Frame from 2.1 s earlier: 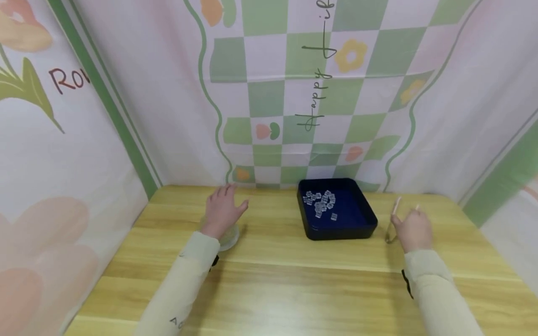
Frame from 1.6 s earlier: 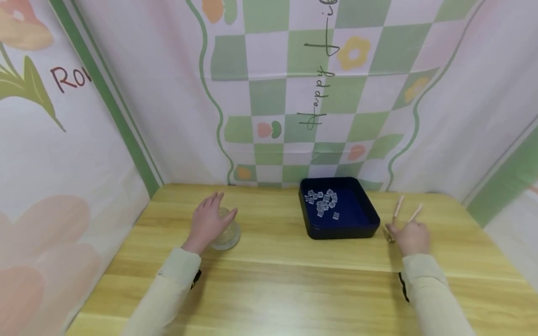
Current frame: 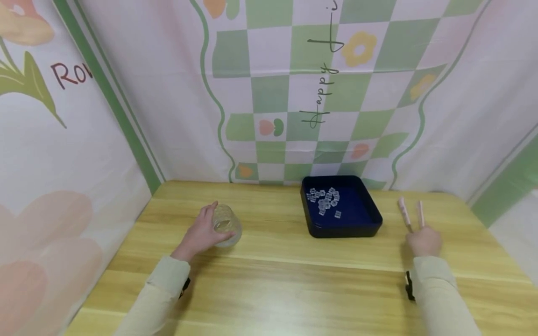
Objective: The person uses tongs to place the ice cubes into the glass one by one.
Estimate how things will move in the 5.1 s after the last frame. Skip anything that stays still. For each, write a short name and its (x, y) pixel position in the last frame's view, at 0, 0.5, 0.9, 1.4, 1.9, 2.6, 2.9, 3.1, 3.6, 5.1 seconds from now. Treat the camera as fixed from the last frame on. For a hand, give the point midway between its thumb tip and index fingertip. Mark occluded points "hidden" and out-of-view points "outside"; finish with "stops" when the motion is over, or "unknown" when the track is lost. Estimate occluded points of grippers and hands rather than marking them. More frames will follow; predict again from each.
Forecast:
clear drinking glass: (225, 226) (226, 227) (225, 227) (226, 231) (226, 231) (229, 229) (230, 229) (231, 228) (235, 225) (261, 217)
pink tongs: (414, 221) (415, 221) (415, 216) (416, 209) (412, 200) (401, 187) (391, 186) (390, 185) (381, 187) (365, 210)
left hand: (236, 217) (236, 217) (235, 218) (236, 218) (236, 218) (241, 217) (242, 217) (243, 216) (249, 213) (272, 207)
right hand: (426, 237) (429, 237) (430, 227) (430, 216) (426, 206) (413, 198) (406, 195) (404, 193) (396, 191) (381, 214)

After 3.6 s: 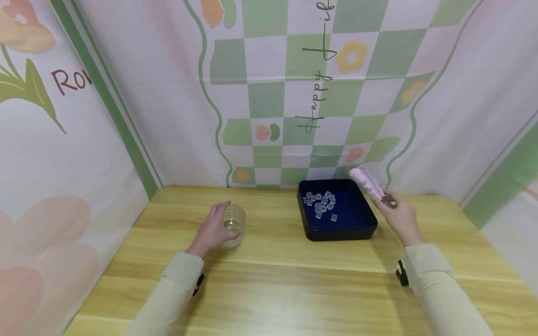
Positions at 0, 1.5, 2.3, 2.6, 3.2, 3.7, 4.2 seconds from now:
clear drinking glass: (233, 225) (257, 217) (266, 215) (269, 216) (272, 215) stops
pink tongs: (375, 189) (360, 212) (358, 217) (357, 216) (356, 217) (356, 217) (358, 209)
clear ice cube: (334, 217) (334, 217) (334, 215) (334, 215) (334, 217) (334, 216) (336, 204)
left hand: (246, 217) (268, 210) (277, 211) (280, 211) (282, 211) stops
right hand: (389, 194) (376, 216) (374, 219) (373, 218) (371, 220) (371, 220) (375, 212)

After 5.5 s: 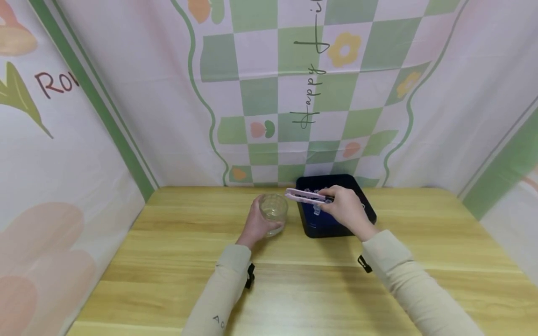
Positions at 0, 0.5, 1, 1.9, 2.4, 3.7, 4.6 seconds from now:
pink tongs: (312, 198) (305, 206) (304, 205) (337, 197) (340, 209) (338, 213) (336, 213)
clear ice cube: (288, 192) (281, 202) hidden hidden hidden hidden hidden
right hand: (330, 201) (322, 207) (321, 207) (353, 200) (356, 211) (354, 215) (351, 214)

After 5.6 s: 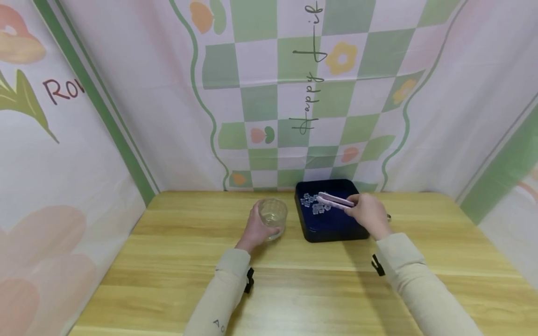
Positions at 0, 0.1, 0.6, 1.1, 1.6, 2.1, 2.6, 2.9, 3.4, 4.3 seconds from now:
pink tongs: (340, 203) (339, 200) (328, 189) (309, 198) (300, 209) (299, 210) (301, 206) (309, 198) (330, 199) (339, 210)
clear ice cube: (320, 196) (319, 193) (306, 181) (286, 192) (276, 204) (276, 207) hidden hidden hidden hidden
right hand: (357, 207) (356, 204) (346, 194) (326, 202) (315, 212) (314, 213) (317, 209) (327, 202) (347, 202) (356, 214)

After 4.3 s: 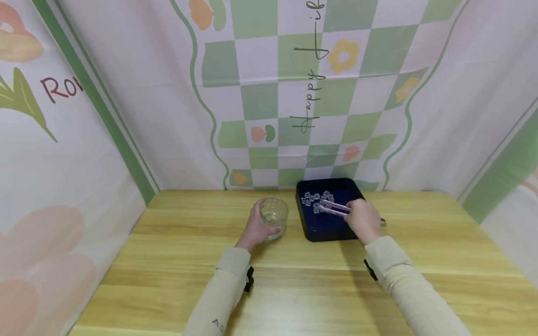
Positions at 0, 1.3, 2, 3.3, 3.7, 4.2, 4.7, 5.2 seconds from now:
pink tongs: (340, 209) (339, 212) (341, 212) (334, 193) (316, 196) (300, 207) (301, 211) (302, 207)
clear ice cube: (323, 207) (323, 208) (324, 208) (313, 185) (295, 188) (279, 201) hidden hidden
right hand: (358, 213) (357, 215) (358, 215) (352, 197) (335, 200) (318, 211) (318, 215) (319, 210)

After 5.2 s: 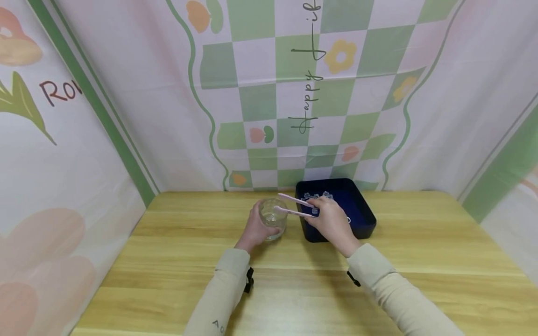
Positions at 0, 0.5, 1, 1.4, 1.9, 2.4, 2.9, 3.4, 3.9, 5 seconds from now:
pink tongs: (301, 207) (313, 196) (333, 194) (339, 203) (342, 208) (344, 209) (344, 211) (344, 211) (341, 211) (346, 207)
right hand: (318, 210) (331, 200) (351, 199) (357, 205) (362, 211) (362, 213) (362, 215) (362, 216) (359, 214) (363, 210)

